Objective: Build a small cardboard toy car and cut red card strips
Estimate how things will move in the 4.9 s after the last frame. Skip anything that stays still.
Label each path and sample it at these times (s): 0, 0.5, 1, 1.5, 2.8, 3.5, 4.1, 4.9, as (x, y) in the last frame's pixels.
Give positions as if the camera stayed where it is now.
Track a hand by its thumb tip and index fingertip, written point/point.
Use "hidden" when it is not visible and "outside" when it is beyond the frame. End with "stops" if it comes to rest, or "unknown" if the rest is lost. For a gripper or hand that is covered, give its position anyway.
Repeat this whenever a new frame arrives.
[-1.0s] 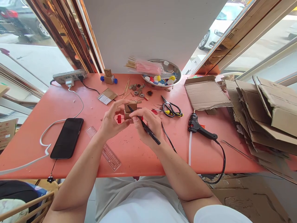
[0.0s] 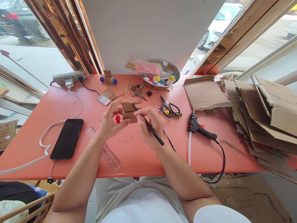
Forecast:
black marker pen: (150, 128) (151, 128) (150, 128) (151, 128) (145, 131) (145, 131) (149, 131) (148, 129)
right hand: (140, 115)/(133, 119) (140, 115)/(134, 120) (140, 115)/(133, 120) (140, 115)/(134, 120) (134, 117)/(128, 123) (134, 116)/(128, 121) (139, 116)/(132, 122) (138, 115)/(131, 119)

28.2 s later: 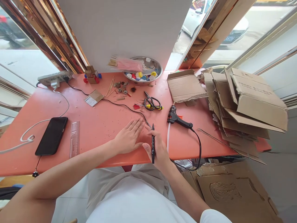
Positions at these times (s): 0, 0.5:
left hand: (144, 143)/(144, 124) (140, 132)/(145, 122)

